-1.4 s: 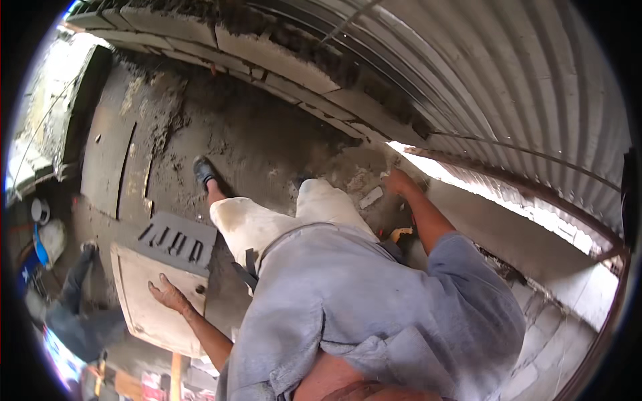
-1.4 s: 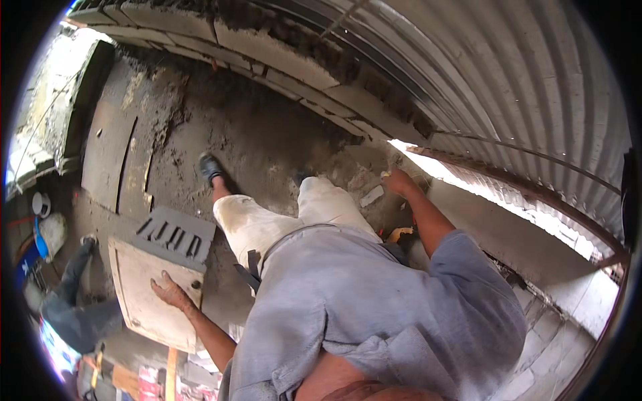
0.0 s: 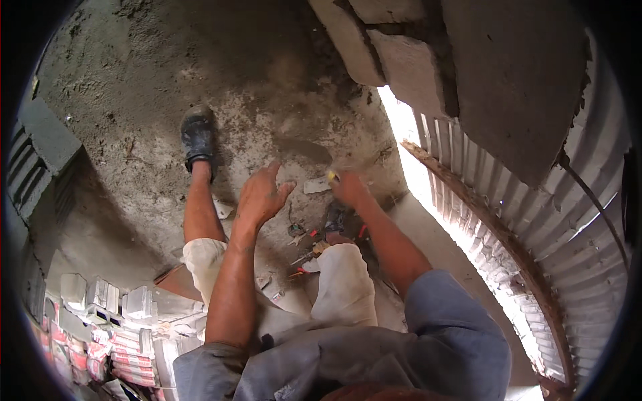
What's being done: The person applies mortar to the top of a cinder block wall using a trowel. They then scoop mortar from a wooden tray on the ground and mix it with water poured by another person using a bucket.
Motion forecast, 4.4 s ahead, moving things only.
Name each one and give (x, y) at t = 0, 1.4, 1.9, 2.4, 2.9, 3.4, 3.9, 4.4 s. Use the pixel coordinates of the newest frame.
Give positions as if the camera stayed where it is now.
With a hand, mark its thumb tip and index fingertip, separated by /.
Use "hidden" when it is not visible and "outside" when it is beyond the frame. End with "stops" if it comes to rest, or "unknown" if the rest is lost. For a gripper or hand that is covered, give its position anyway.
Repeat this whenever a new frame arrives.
pointed metal trowel with yellowish handle: (313, 158) (356, 83) (335, 75) (332, 90) (304, 38) (317, 44) (319, 30) (299, 20)
left hand: (289, 179)/(275, 158) (290, 200)/(280, 175) (286, 203)/(278, 178) (287, 200)/(278, 176) (279, 200)/(269, 175) (268, 196)/(260, 169) (270, 193)/(263, 165) (264, 189)/(259, 161)
right hand: (337, 176)/(345, 170) (351, 98)/(360, 94) (332, 91)/(338, 88) (344, 101)/(351, 97) (304, 56)/(308, 55) (310, 55)/(318, 55) (319, 47)/(324, 44) (299, 30)/(307, 32)

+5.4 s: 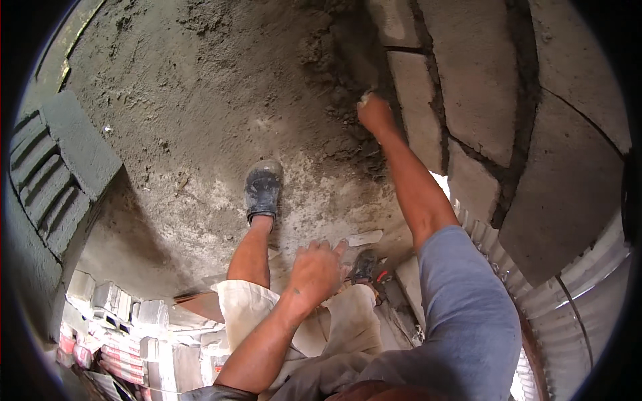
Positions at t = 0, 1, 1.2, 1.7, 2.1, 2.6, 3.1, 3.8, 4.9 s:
pointed metal trowel with yellowish handle: (365, 76) (358, 45) (374, 19) (373, 141) (364, 181) (360, 262) (400, 195) (338, 127) hidden
left hand: (345, 267)/(341, 244) (351, 268)/(346, 247) (357, 265)/(352, 246) (354, 265)/(349, 246) (351, 247)/(333, 226) (357, 231)/(352, 229) (248, 250)/(247, 239) (323, 231)/(296, 213) unknown
right hand: (364, 91)/(370, 90) (356, 66)/(361, 63) (366, 42)/(371, 40) (363, 156)/(373, 153) (349, 215)/(350, 214) (355, 298)/(355, 299) (389, 215)/(395, 212) (348, 140)/(348, 130) unknown

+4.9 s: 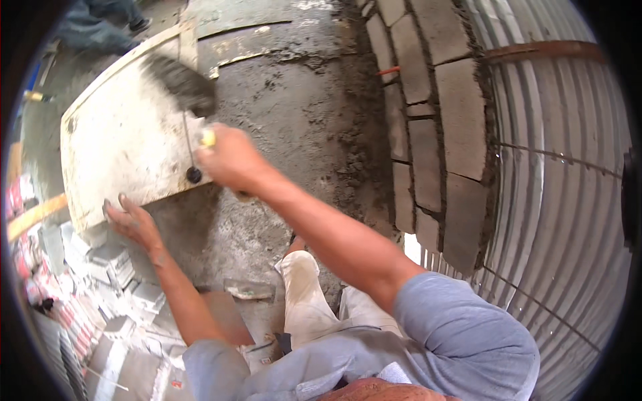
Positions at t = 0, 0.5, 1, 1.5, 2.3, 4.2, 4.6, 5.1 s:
pointed metal trowel with yellowish handle: (191, 102) (360, 153) (392, 224) (376, 207) (417, 199) (351, 239) (349, 184) (381, 157)
thin white string: hidden hidden hidden hidden hidden (283, 135) (291, 136) (308, 124)
left hand: (119, 195)/(105, 200) (154, 114)/(127, 118) (161, 104)/(134, 104) (347, 190)/(352, 178) (336, 188)/(334, 181) (271, 92)/(267, 92) (276, 96)/(274, 99) (301, 98)/(301, 100)
right hand: (201, 148)/(210, 140) (353, 183)/(358, 187) (386, 232)/(381, 237) (373, 209)/(370, 210) (412, 207)/(416, 213) (338, 236)/(336, 240) (339, 176)/(338, 181) (379, 165)/(387, 165)

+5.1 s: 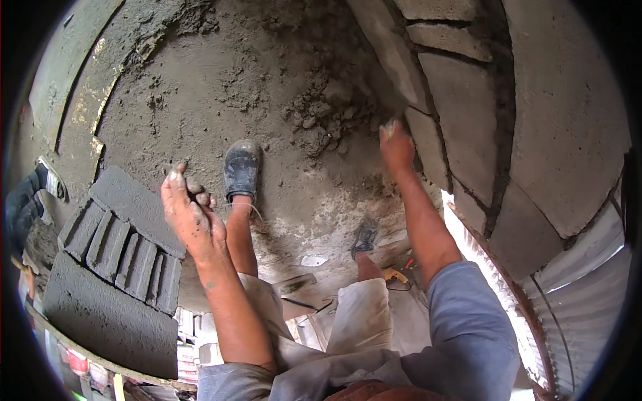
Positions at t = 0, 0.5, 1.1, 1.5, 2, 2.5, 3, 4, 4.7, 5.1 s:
pointed metal trowel with yellowish handle: (381, 110) (352, 44) (354, 58) (329, 58) (328, 39) (284, 17) (307, 8) outside (309, 53) (351, 83)
thin white string: (219, 204) (228, 186) (205, 150) (209, 129) (209, 118) (201, 114) (203, 116) (229, 100) (241, 112) (256, 129)
left hand: (174, 172)/(179, 165) (195, 148)/(204, 146) (201, 140)/(207, 139) (212, 136)/(220, 134) (210, 128)/(217, 128) (210, 123)/(218, 123) (204, 125)/(213, 126) (224, 115)/(231, 116) (245, 125)/(251, 130) (255, 141)/(261, 142)
right hand: (382, 128)/(394, 120) (350, 66)/(355, 64) (354, 73)/(360, 71) (335, 77)/(345, 72) (328, 57)/(340, 51) (289, 36)/(300, 35) (287, 24)/(299, 25) outside/(317, 2) (303, 74)/(314, 75) (356, 89)/(366, 89)

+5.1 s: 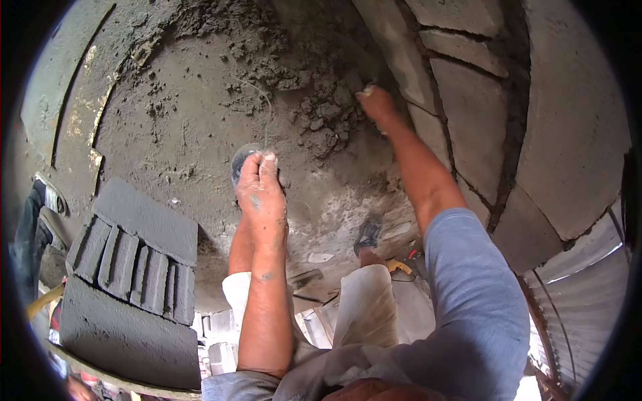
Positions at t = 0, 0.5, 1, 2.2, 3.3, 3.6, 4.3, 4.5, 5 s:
pointed metal trowel with yellowish handle: (353, 84) (327, 193) (344, 99) outside (367, 160) (360, 125) (356, 61) (359, 62) (186, 154)
thin white string: (267, 142) (241, 173) (267, 178) hidden hidden hidden hidden hidden hidden
left hand: (268, 155)/(273, 155) (244, 181)/(249, 181) (267, 186)/(270, 184) (293, 310)/(267, 292) (346, 238)/(341, 222) (347, 238)/(343, 222) (352, 237)/(348, 221) (354, 233)/(351, 217) (348, 217)/(346, 204)
right hand: (359, 91)/(368, 90) (341, 200)/(347, 194) (346, 105)/(352, 102) outside (381, 174)/(388, 163) (378, 135)/(384, 126) (357, 76)/(366, 75) (364, 79)/(373, 76) (256, 203)/(254, 167)

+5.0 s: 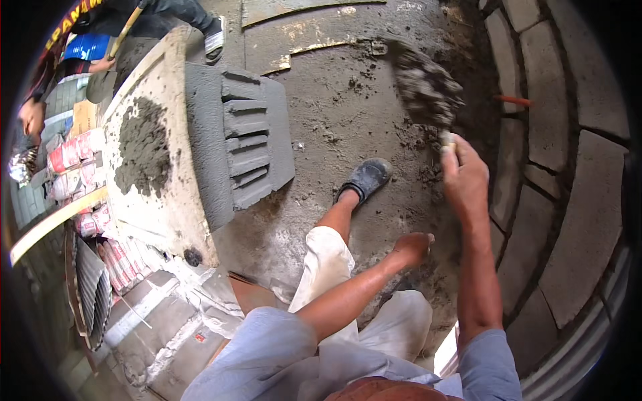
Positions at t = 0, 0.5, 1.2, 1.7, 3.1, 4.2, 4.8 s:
pointed metal trowel with yellowish handle: (431, 102) (396, 95) (437, 186) (430, 161) (447, 248) (173, 252) (377, 251)
left hand: (416, 245)/(418, 238) (404, 244)/(410, 236) (408, 257)/(411, 250) (411, 255)/(415, 248) (360, 123)/(366, 125) (386, 251)/(384, 230) (386, 220)/(383, 208)
right hand: (442, 144)/(444, 136) (413, 150)/(416, 146) (447, 201)/(454, 200) (439, 172)/(443, 175) (451, 270)/(459, 268) (256, 265)/(253, 266) (388, 262)/(393, 265)

